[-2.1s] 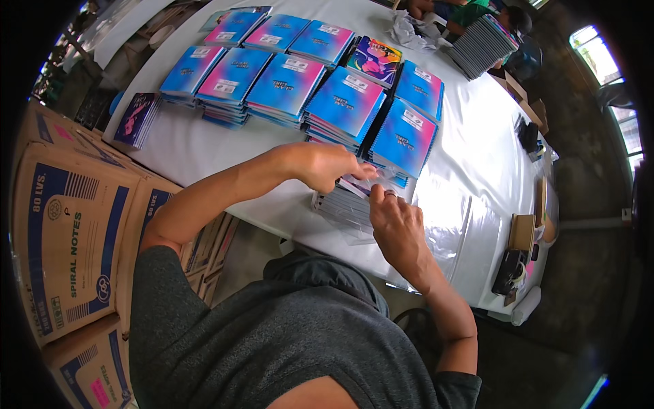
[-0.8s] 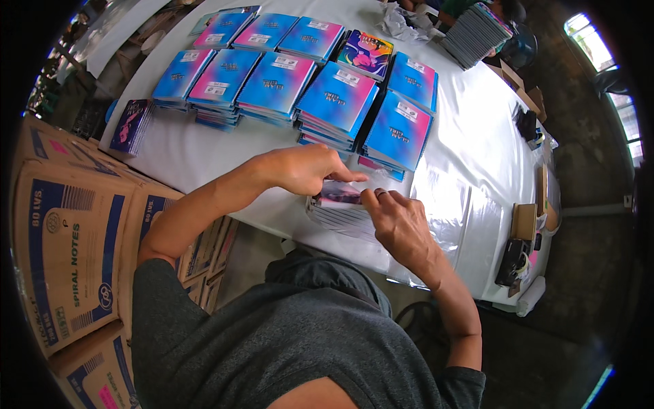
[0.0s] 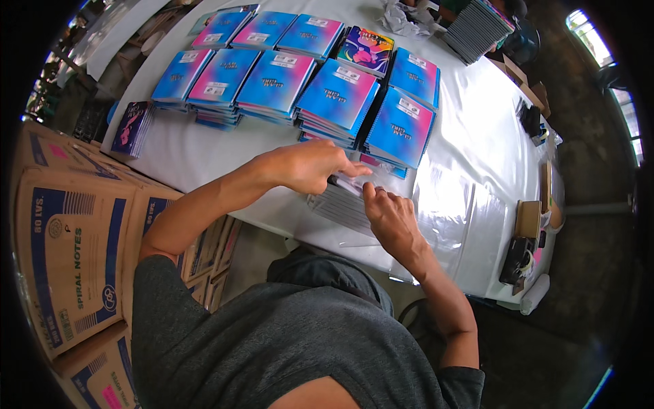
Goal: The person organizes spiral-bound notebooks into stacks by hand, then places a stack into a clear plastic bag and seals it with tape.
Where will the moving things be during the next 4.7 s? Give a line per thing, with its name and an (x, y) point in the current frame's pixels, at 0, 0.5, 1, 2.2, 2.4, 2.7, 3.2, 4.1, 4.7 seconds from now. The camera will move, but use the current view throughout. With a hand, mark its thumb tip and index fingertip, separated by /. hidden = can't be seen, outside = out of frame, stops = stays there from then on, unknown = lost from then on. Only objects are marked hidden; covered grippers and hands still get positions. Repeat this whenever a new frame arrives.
plastic-wrapped bundle of purple notebooks: (344, 202) (341, 200) (340, 200) (342, 201) (337, 201) (337, 200) (347, 212) (348, 176) (350, 177)
left hand: (318, 178)/(368, 173) (312, 181)/(363, 173) (314, 184)/(366, 174) (320, 181)/(375, 172) (319, 179)/(370, 166) (315, 178)/(364, 167) (319, 220)/(324, 166) (317, 196)/(308, 156) (314, 195)/(313, 167)
right hand: (381, 210)/(376, 199) (371, 207)/(366, 193) (365, 213)/(354, 188) (364, 206)/(361, 187) (356, 199)/(350, 179) (353, 194)/(350, 186) (362, 237)/(382, 203) (361, 202)/(376, 164) (388, 160)/(402, 126)

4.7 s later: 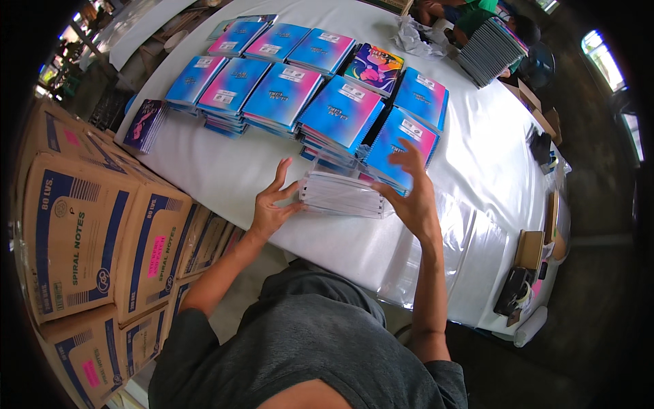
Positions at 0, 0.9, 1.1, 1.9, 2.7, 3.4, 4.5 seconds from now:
left hand: (306, 209)/(306, 182) (308, 212)/(313, 189) (309, 215)/(318, 193) (327, 192)/(354, 163) (328, 183)/(336, 180) (317, 206)/(348, 181) (356, 190)/(359, 186)
right hand: (376, 180)/(394, 146) (368, 243)/(386, 189) (354, 230)/(360, 208) (359, 195)/(364, 188) (357, 188)/(355, 176) (354, 219)/(342, 224) (337, 211)/(333, 230)

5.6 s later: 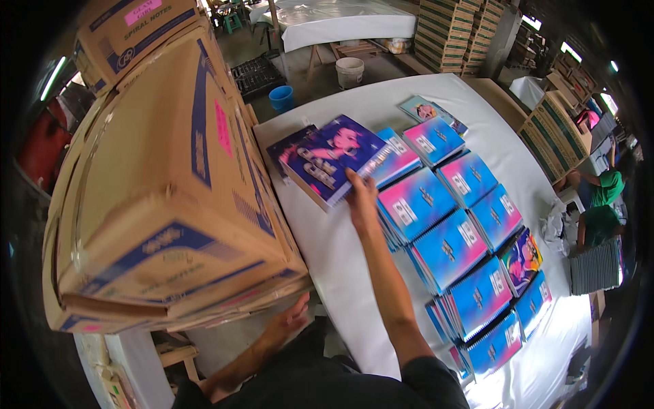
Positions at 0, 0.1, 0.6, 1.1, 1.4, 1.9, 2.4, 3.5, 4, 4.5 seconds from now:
plastic-wrapped bundle of purple notebooks: (333, 158) (314, 127) (311, 140) stops
blue-pink spiral notebook: (393, 156) (393, 156) (388, 163) (421, 172) (403, 313) (377, 336) (377, 336) (377, 336) hidden hidden
blue-pink spiral notebook: (416, 202) (416, 202) (416, 202) (416, 202) (416, 202) (421, 203) (418, 236) (389, 344) (389, 344) hidden
blue-pink spiral notebook: (450, 248) (450, 248) (450, 248) (450, 248) (450, 248) (450, 248) (478, 260) hidden (417, 364) (417, 364)
blue-pink spiral notebook: (480, 297) (480, 297) (480, 297) (480, 297) (480, 297) (480, 297) (480, 297) (473, 316) (437, 307) (395, 298)
blue-pink spiral notebook: (496, 347) (496, 347) (496, 347) (496, 347) (496, 347) (496, 347) (496, 347) (496, 347) (502, 349) (395, 360)
left hand: (306, 319)/(304, 296) (299, 311)/(295, 289) (308, 306)/(311, 284) (328, 303)/(335, 280) (389, 246)/(397, 221) (436, 234)/(436, 200) (406, 247)/(432, 229) (430, 302)/(430, 303) (425, 306)/(429, 298) (378, 294)/(385, 285)
right hand: (350, 171)/(356, 169) (317, 139)/(328, 142) (354, 171)/(366, 157) (451, 164)/(453, 153) (412, 348)/(408, 330) (465, 265)/(477, 269) (498, 266)/(498, 267) (455, 352)/(459, 341) (500, 366)/(498, 375) (420, 338)/(418, 331)

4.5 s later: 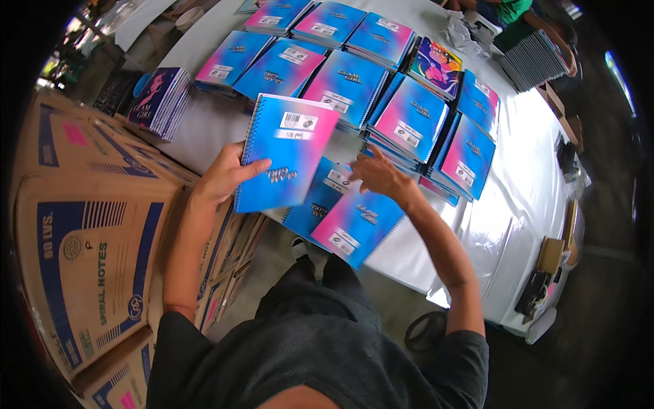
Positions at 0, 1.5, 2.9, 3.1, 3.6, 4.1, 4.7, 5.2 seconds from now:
blue-pink spiral notebook: (284, 153) (353, 155) hidden hidden hidden hidden hidden hidden
blue-pink spiral notebook: hidden (367, 73) (337, 202) (337, 202) (337, 202) (337, 202) hidden hidden
blue-pink spiral notebook: (277, 13) (277, 13) (266, 13) (266, 12) (271, 11) (313, 29) (333, 202) (331, 201)
blue-pink spiral notebook: hidden hidden (375, 39) (375, 39) (371, 45) (411, 104) (378, 205) (376, 194)
left hand: (269, 164)/(276, 153) (370, 54)/(382, 51) (292, 22)/(273, 9) (283, 22)/(274, 10) (273, 15)/(277, 2) (263, 33)/(257, 21) (305, 198)/(323, 208) (286, 23)/(283, 10)
right hand: (365, 185)/(358, 179) (476, 99)/(468, 84) (316, 40)/(340, 32) (318, 41)/(344, 26) (367, 46)/(350, 32) (440, 105)/(451, 92) (379, 197)/(390, 198) (349, 40)/(355, 44)

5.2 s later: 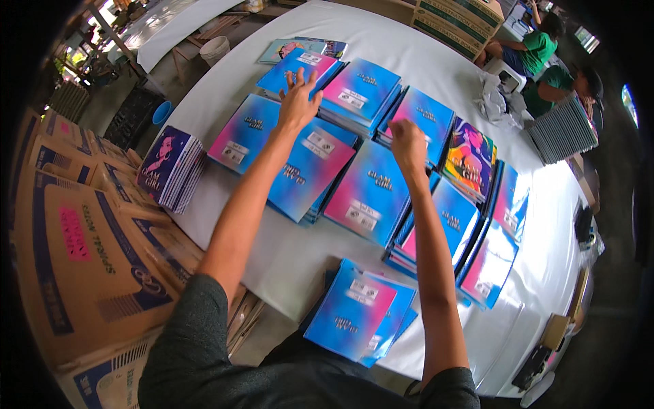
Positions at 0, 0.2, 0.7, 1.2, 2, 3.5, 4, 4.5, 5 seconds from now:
blue-pink spiral notebook: (361, 89) (358, 91) (391, 132) (374, 291) (353, 305) hidden hidden hidden hidden
stack of blue-pink spiral notebooks: hidden hidden hidden hidden (343, 303) (404, 299) (408, 298) (400, 314) (400, 307)
left hand: (323, 96)/(320, 77) (319, 89)/(304, 70) (277, 86)/(260, 67) (290, 157)/(278, 130) (321, 296)/(324, 268) (369, 321)/(381, 255) (376, 315)/(391, 256) (360, 318)/(380, 274) (361, 308)/(376, 272)
right hand: (392, 129)/(398, 134) (366, 102)/(382, 104) (431, 122)/(427, 106) (405, 303)/(403, 280) (365, 316)/(365, 309) (398, 318)/(421, 296) (395, 326)/(424, 299) (389, 336)/(424, 309) (390, 330)/(411, 308)

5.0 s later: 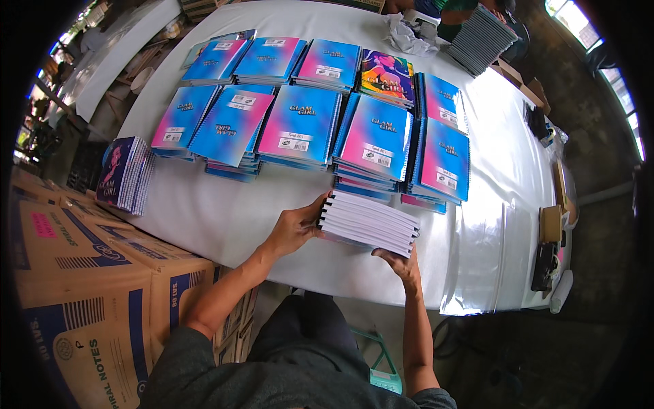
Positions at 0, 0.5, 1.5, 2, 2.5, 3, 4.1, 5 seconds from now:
stack of blue-pink spiral notebooks: (369, 224) (370, 224) (371, 222) (369, 224) (372, 243) (485, 268) (490, 253) (485, 251)
left hand: (327, 236)/(328, 192) (346, 189)/(357, 156) (328, 237)/(352, 180) (322, 234)/(328, 194) (335, 252)/(333, 221) (481, 263)/(474, 248) (482, 246)/(474, 235) (448, 254)/(458, 239)
right hand: (370, 256)/(383, 228) (372, 253)/(378, 239) (375, 254)/(380, 239) (372, 251)/(384, 223) (392, 264)/(401, 227) (505, 262)/(491, 255) (503, 252)/(501, 255) (515, 283)/(520, 283)

